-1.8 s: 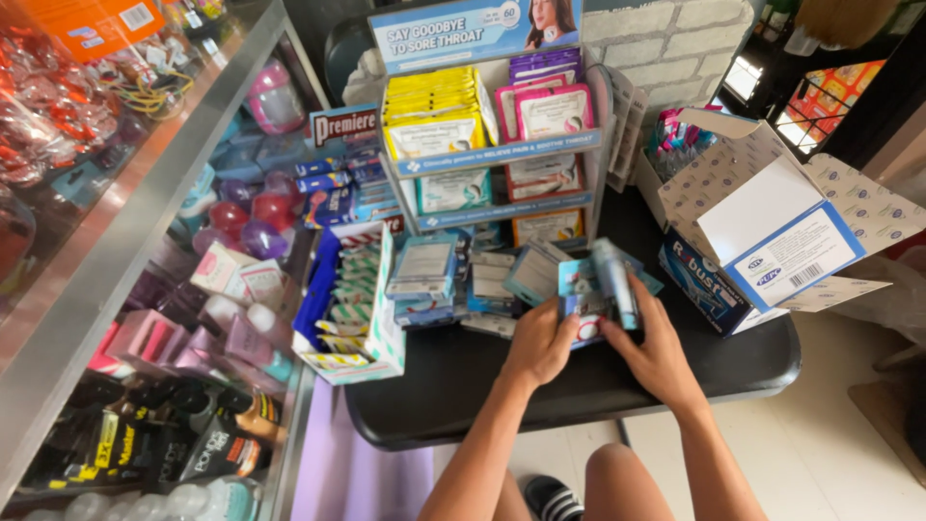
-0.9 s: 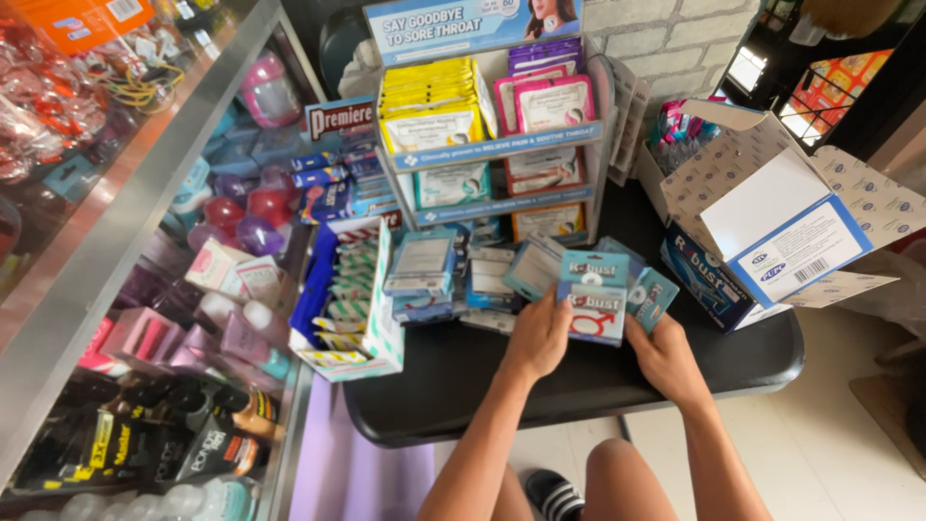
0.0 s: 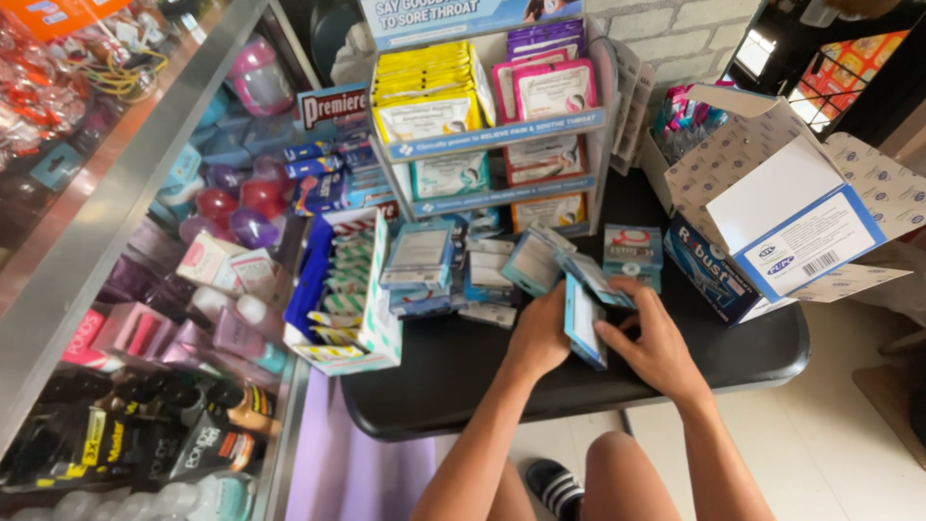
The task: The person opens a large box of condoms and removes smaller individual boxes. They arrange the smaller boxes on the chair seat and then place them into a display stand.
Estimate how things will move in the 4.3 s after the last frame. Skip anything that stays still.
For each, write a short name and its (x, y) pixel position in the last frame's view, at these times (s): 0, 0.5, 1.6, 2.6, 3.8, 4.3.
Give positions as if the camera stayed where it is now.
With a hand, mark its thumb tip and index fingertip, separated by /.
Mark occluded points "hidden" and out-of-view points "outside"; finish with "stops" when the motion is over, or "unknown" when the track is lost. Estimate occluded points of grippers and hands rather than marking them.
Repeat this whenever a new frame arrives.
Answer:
small blue Robust packet: (583, 320) (593, 312) (613, 286) stops
small blue Robust packet: (595, 279) (590, 244) stops
right hand: (597, 329)/(610, 282) (611, 316)/(618, 280) (633, 304)/(644, 279) stops

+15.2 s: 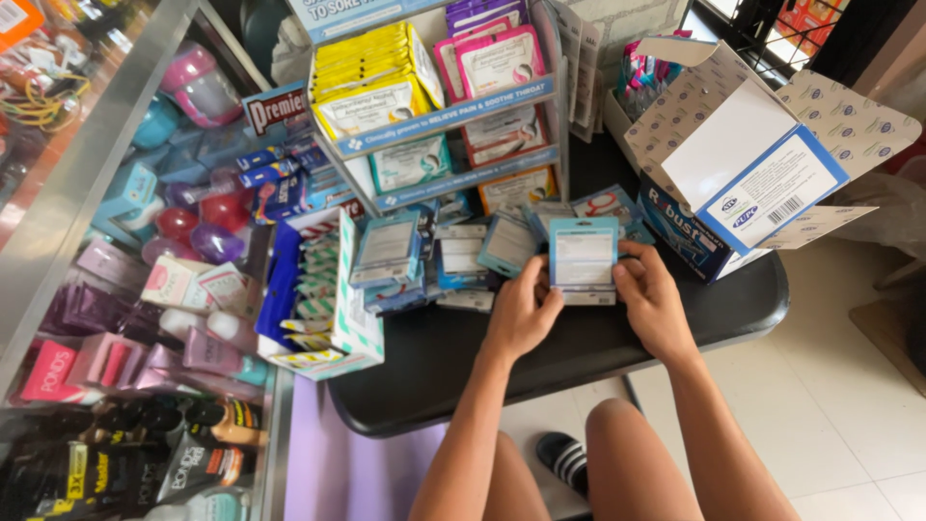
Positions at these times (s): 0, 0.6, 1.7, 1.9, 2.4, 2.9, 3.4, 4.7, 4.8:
small blue Robust packet: (583, 259) (583, 260) (568, 270) (570, 285) (545, 246) (527, 233) (502, 227) (525, 239) (549, 235)
small blue Robust packet: (606, 205) (606, 205) (606, 205) (606, 205) (606, 205) (606, 205) (599, 241) (565, 294) (570, 296)
left hand: (562, 289)/(554, 267) (563, 293)/(554, 264) (542, 267)/(542, 239) (547, 270)/(554, 253) (530, 264)/(517, 254) (543, 269)/(537, 243) (567, 279)/(523, 223) (571, 293)/(560, 268) (570, 296)/(569, 265)
right hand: (616, 268)/(615, 248) (617, 268)/(615, 248) (597, 293)/(589, 264) (591, 305)/(579, 279) (589, 284)/(595, 246) (576, 294)/(590, 255) (582, 294)/(594, 258) (595, 277)/(597, 266) (593, 279)/(596, 266)

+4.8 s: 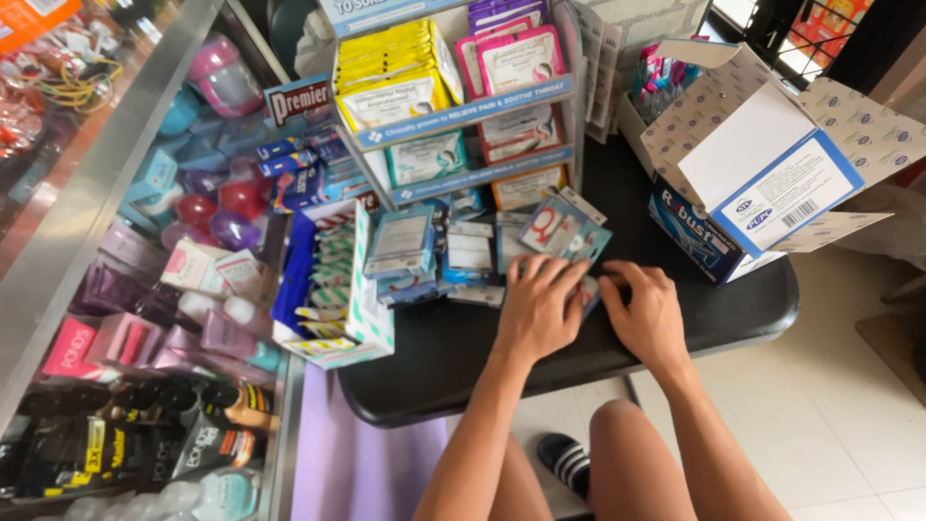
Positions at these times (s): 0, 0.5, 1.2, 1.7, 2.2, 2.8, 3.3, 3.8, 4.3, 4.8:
small blue Robust packet: (563, 233) (557, 235) (573, 238) (633, 242) (620, 264) (608, 243) (604, 246) (599, 246) (599, 252) (589, 215)
small blue Robust packet: (584, 294) (576, 285) (582, 296) (587, 296) (578, 293) (519, 251) (547, 243) (534, 245) (503, 234) (528, 233)
left hand: (582, 295)/(582, 264) (532, 262)/(529, 245) (564, 279)/(553, 238) (585, 305)/(575, 257) (585, 301)/(570, 265) (546, 278)/(485, 245) (559, 281)/(497, 240) (539, 266)/(510, 243) (508, 258)/(502, 250) (534, 263)/(517, 253)
right hand: (606, 279)/(609, 266) (611, 279)/(613, 267) (591, 298)/(602, 260) (655, 262)/(656, 266) (657, 265)/(655, 259) (626, 273)/(637, 257) (615, 283)/(625, 264) (621, 280)/(628, 261) (624, 278)/(630, 254) (605, 256)/(610, 229)

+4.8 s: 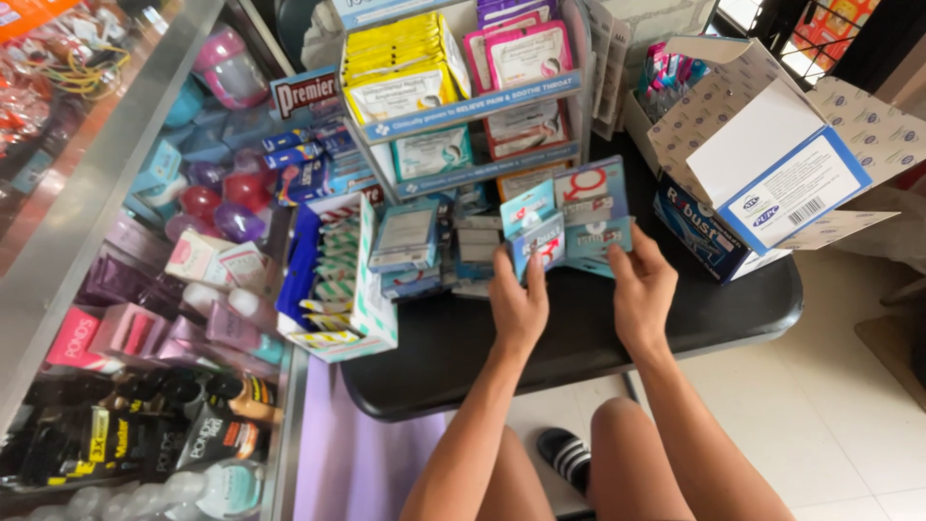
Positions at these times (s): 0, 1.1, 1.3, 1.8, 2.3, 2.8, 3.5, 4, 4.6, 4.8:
small blue Robust packet: (593, 211) (570, 212) (554, 216) (574, 226) (653, 192) (683, 191) (725, 122) (608, 210) (590, 255) (587, 257)
small blue Robust packet: (532, 229) (544, 231) (530, 236) (567, 281) (628, 253) (653, 259) (676, 180) (632, 258) hidden hidden
open blue and white carton with barcode lid: (754, 143) (754, 143) (754, 143) (754, 143) (754, 143) (783, 131) (684, 147) (626, 238) (595, 249) (592, 251)
left hand: (538, 258)/(521, 248) (549, 265)/(546, 242) (538, 258)/(532, 236) (547, 264)/(548, 245) (591, 201)/(587, 176) (662, 133)/(659, 135) (567, 199)/(564, 208) (522, 263)/(511, 234) (542, 238)/(536, 199) (516, 256)/(536, 215)
right hand: (609, 252)/(614, 225) (565, 272)/(563, 241) (560, 276)/(549, 251) (586, 254)/(589, 232) (661, 227)/(672, 211) (702, 228)/(717, 204) (725, 167)/(761, 143) (637, 228)/(653, 188) (618, 272)/(622, 231) (617, 271)/(617, 230)

